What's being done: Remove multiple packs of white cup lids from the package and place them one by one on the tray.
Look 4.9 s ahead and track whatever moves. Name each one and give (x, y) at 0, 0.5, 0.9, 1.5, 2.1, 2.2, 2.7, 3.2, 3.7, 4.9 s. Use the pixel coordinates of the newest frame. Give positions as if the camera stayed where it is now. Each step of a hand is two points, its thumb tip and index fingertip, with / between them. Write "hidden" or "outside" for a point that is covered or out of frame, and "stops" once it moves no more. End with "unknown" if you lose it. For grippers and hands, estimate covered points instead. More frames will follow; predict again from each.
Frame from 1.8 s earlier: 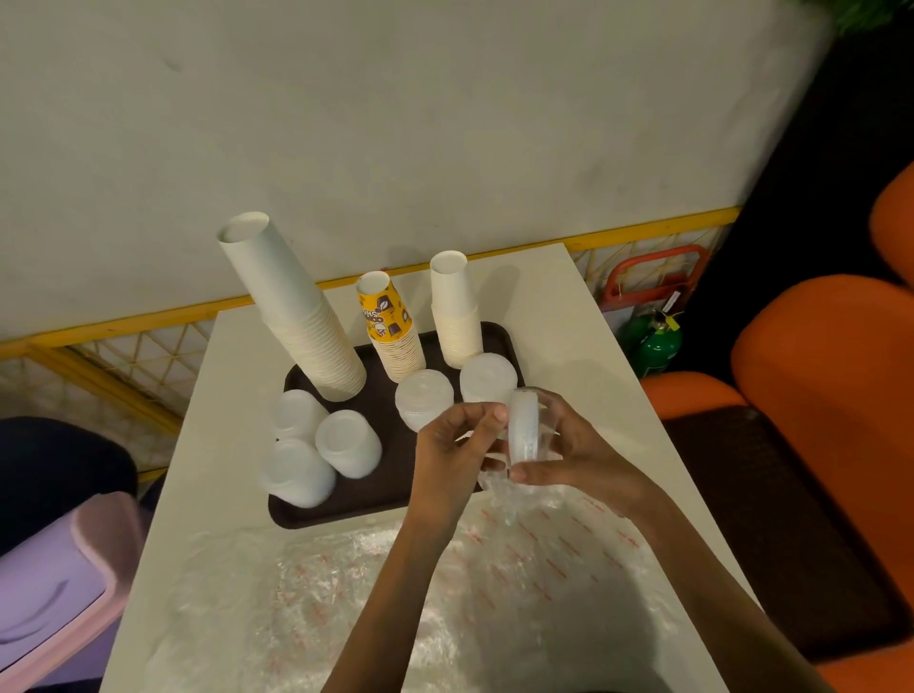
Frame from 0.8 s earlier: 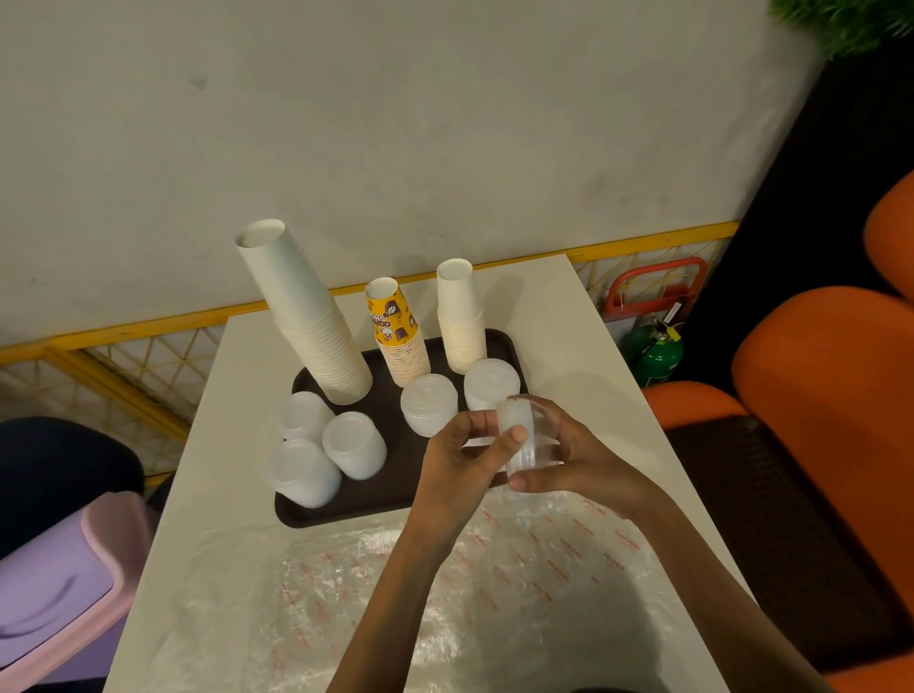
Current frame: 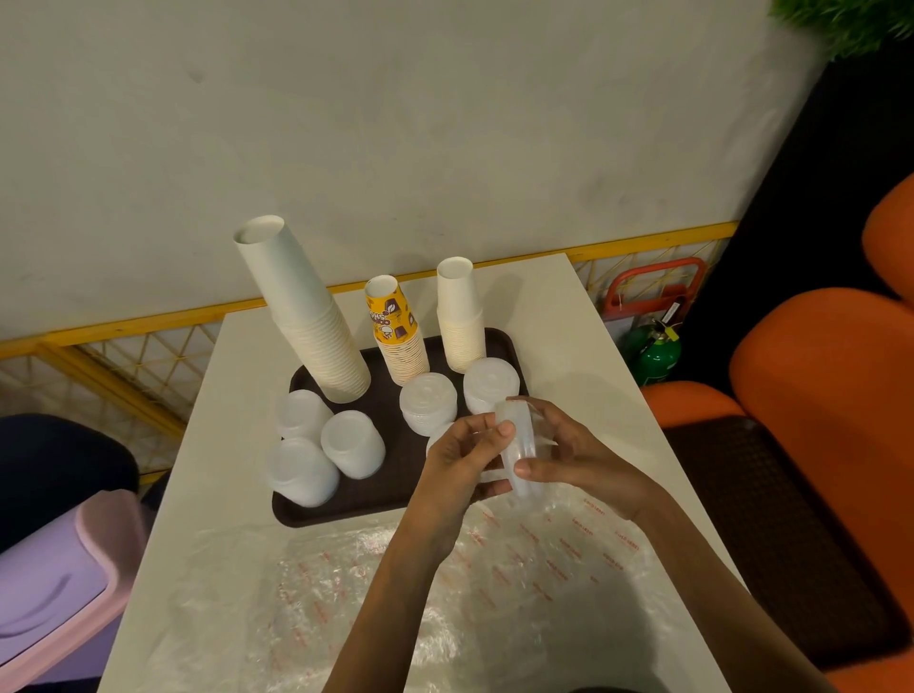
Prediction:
clear plastic lid sleeve: (523, 460) (519, 467) (529, 475) (537, 459) (548, 457) (548, 457) (542, 454) (526, 445) (534, 449) (543, 452)
small pack of white cup lids: (513, 444) (508, 453) (502, 452) (488, 445) (453, 453) (450, 451) (454, 446) (455, 432) stops
small pack of white cup lids: (527, 443) (524, 450) (528, 445) (540, 446) (557, 436) (557, 436) (552, 434) (535, 430) (529, 432) (431, 431)
left hand: (512, 423)/(512, 418) (502, 435)/(502, 420) (487, 426)/(489, 419) (469, 430)/(461, 418) (435, 435)/(423, 442) (439, 435)/(411, 436) (488, 462)/(422, 427) (464, 399)/(453, 379) (523, 426)/(517, 420) (411, 424)/(406, 422)
right hand: (505, 460)/(507, 412) (509, 475)/(497, 412) (498, 461)/(510, 410) (514, 463)/(529, 422) (534, 441)/(560, 411) (535, 439)/(558, 409) (529, 438)/(554, 409) (512, 454)/(529, 401) (505, 469)/(522, 398) (573, 409)/(569, 411)

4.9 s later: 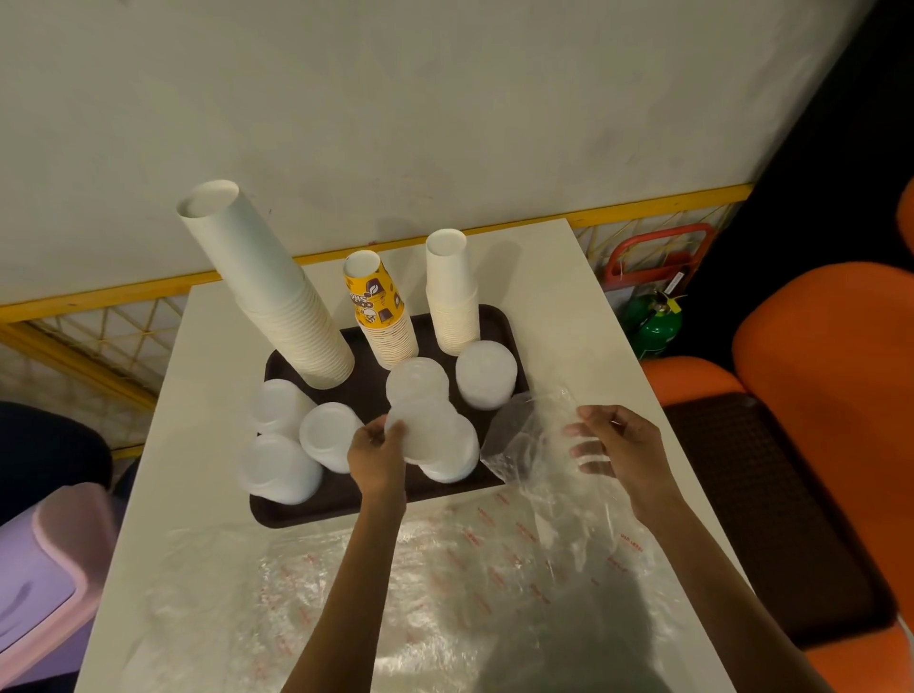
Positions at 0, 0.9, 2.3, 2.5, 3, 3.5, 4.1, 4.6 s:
clear plastic lid sleeve: (546, 457) (543, 452) (524, 429) (504, 433) (539, 425) (528, 491) (535, 474) (533, 466)
small pack of white cup lids: (421, 427) (448, 437) hidden hidden hidden hidden hidden hidden
left hand: (399, 421)/(394, 417) (492, 451)/(416, 409) (505, 445)/(511, 457) (462, 431)/(491, 449) (492, 412)/(489, 411) (512, 400)/(522, 409) (492, 406)/(475, 396) (412, 373)/(436, 412)
right hand: (581, 409)/(575, 412) (579, 411)/(573, 415) (575, 401)/(559, 389) (524, 462)/(526, 434) (540, 432)/(545, 411) (522, 414)/(500, 394) (583, 347)/(592, 374) (628, 335)/(620, 366)

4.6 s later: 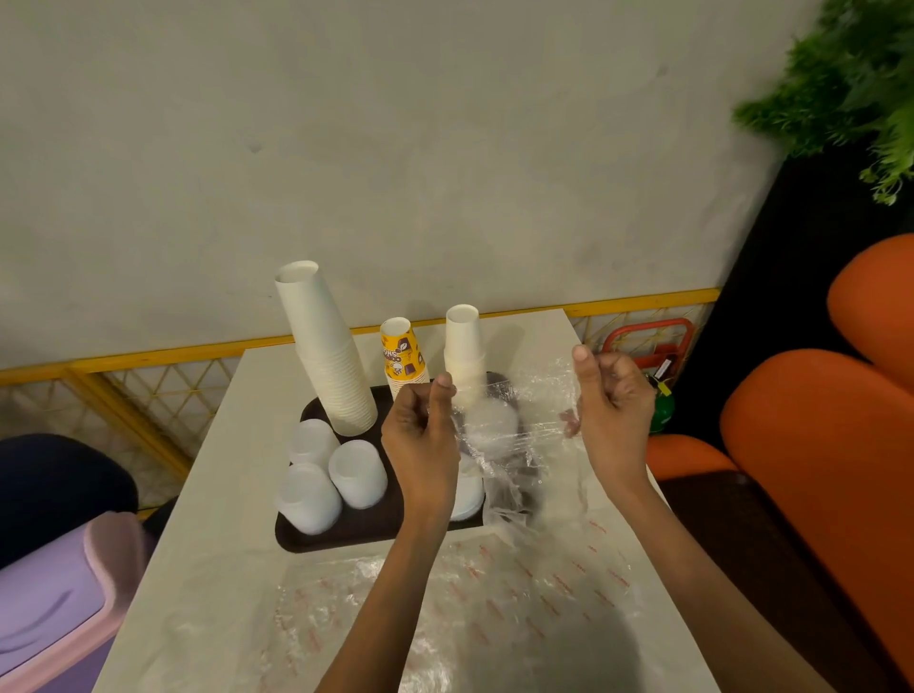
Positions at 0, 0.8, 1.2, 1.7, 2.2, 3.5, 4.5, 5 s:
clear plastic lid sleeve: (520, 440) (529, 447) (542, 474) (481, 442) (447, 417) (462, 408) (416, 497) (415, 572)
left hand: (440, 370)/(454, 397) (448, 411)/(437, 410) (544, 388)/(537, 404) (421, 337)/(439, 343) (397, 328)/(419, 334) (354, 371)/(368, 381) (313, 462)/(327, 476) (324, 568)/(333, 572)
right hand: (581, 350)/(580, 376) (598, 343)/(590, 363) (550, 360)/(541, 369) (574, 400)/(546, 431) (549, 430)/(512, 465) (595, 356)/(555, 366) (494, 494)/(494, 500) (495, 517)/(502, 556)

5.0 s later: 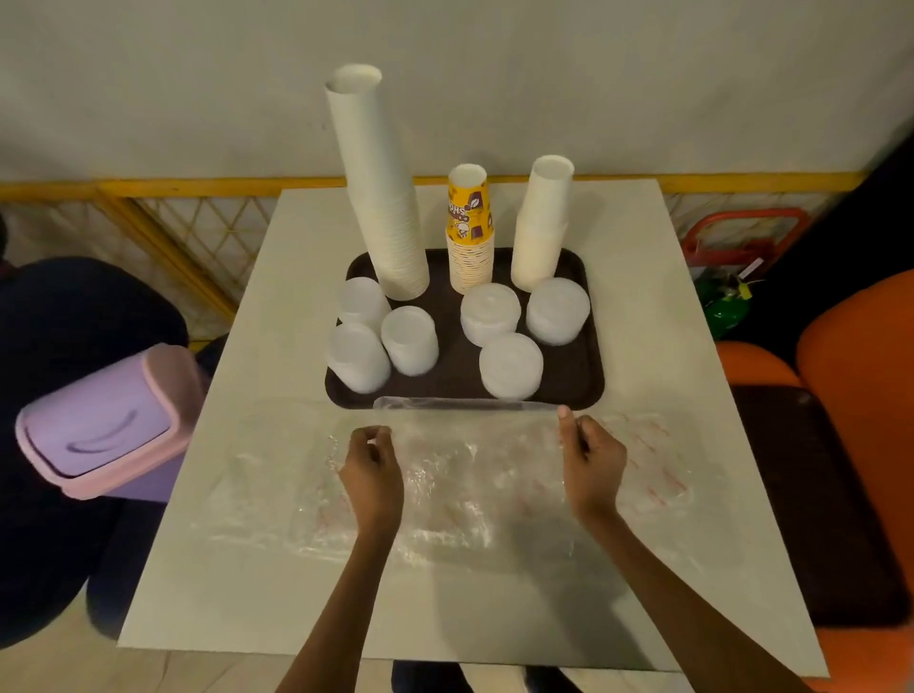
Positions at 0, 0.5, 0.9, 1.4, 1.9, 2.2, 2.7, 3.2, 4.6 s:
clear plastic lid sleeve: (471, 450) (452, 482) (436, 476) (443, 476) (446, 479) (446, 478) (449, 488) (486, 475) (486, 475)
left hand: (377, 432)/(386, 436) (368, 471)/(338, 459) (388, 455)/(391, 444) (408, 468)/(402, 439) (412, 468)/(390, 434) (415, 468)/(396, 437) (417, 469)/(400, 438) (428, 475)/(402, 443) (443, 370)/(446, 371)
right hand: (564, 410)/(567, 450) (542, 452)/(550, 448) (422, 466)/(413, 456) (418, 456)/(418, 432) (441, 464)/(458, 438) (426, 462)/(432, 434) (477, 466)/(494, 432) (505, 455)/(512, 457) (545, 358)/(558, 353)

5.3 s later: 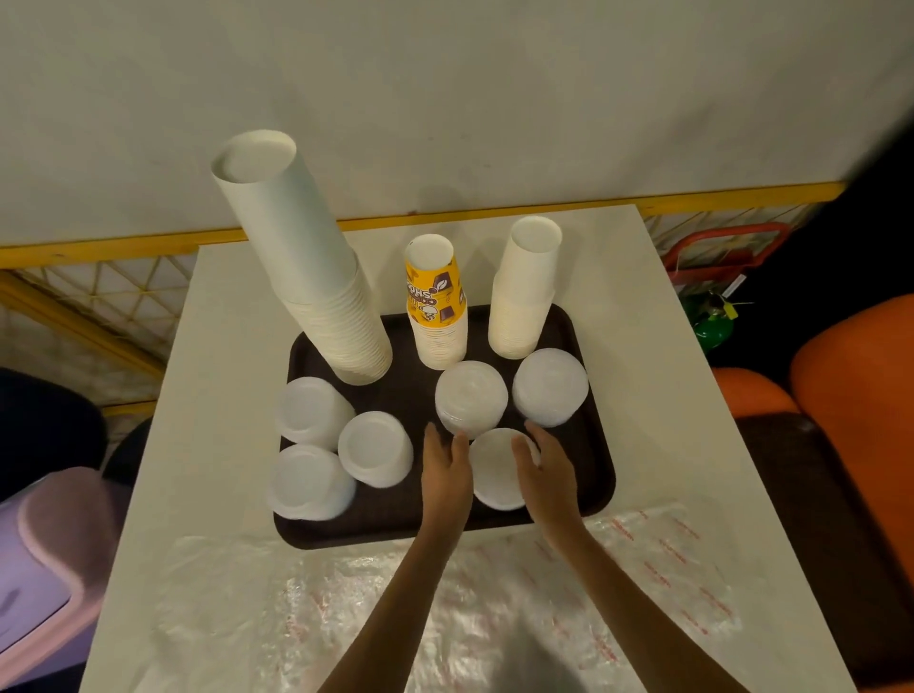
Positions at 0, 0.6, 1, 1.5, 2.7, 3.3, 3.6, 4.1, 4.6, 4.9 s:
stack of white cup lids: (471, 397) (472, 398) (469, 400) (471, 397) (459, 389) (437, 394) (426, 397) stops
stack of white cup lids: (550, 386) (550, 386) (550, 386) (550, 386) (528, 403) (502, 402) (490, 400) stops
stack of white cup lids: (501, 467) (503, 446) (503, 446) (503, 446) (503, 446) (503, 446) (503, 446) (478, 469) (463, 475) (460, 478)
left hand: (458, 426)/(427, 414) (459, 395)/(433, 383) (456, 395)/(432, 386) (455, 386)/(415, 378) (464, 382)/(407, 377) (438, 373)/(408, 346) (424, 379)/(397, 352) (470, 467)/(443, 434) (471, 460)/(436, 420) (443, 358)/(391, 318)
right hand: (518, 432)/(527, 415) (496, 398)/(497, 406) (497, 398)/(495, 410) (553, 380)/(558, 365) (535, 396)/(550, 372) (506, 401)/(524, 377) (494, 399)/(516, 374) (497, 476)/(507, 465) (519, 446)/(531, 434) (527, 342)/(574, 311)

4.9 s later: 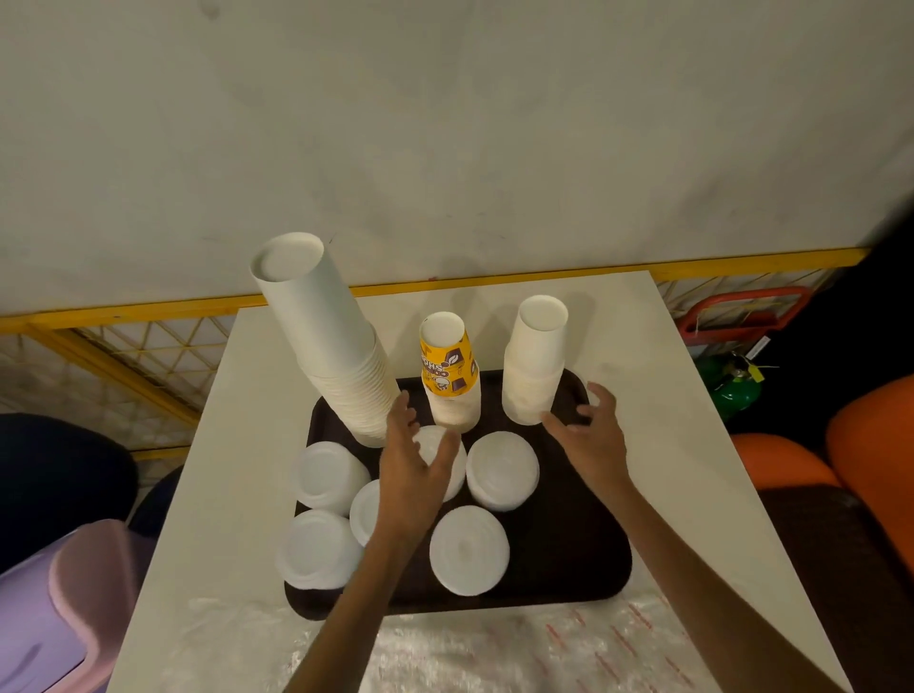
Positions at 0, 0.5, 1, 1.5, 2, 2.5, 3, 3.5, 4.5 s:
tall stack of white paper cups: (334, 343) (334, 343) (334, 343) (334, 343) (334, 343) (334, 343) (334, 343) (334, 343) (464, 329)
stack of yellow printed paper cups: (450, 372) (450, 369) (476, 366) (557, 381) (582, 416) (584, 426) stops
short stack of white paper cups: (534, 360) (535, 356) (578, 405) (603, 484) (613, 514) stops
left hand: (454, 430)/(406, 388) (476, 389)/(428, 343) (499, 383)/(459, 347) (574, 405)/(543, 360) (594, 445)/(566, 389) (566, 447)/(531, 392) (359, 407)/(382, 413) (272, 364)/(292, 375) (424, 327)/(443, 342)
right hand: (538, 412)/(586, 380) (506, 393)/(552, 341) (546, 444)/(588, 389) (560, 527)/(604, 463) (566, 548)/(610, 490) (605, 594)/(635, 500) (617, 285)/(594, 268) (380, 331)/(390, 332) (491, 297)/(502, 305)

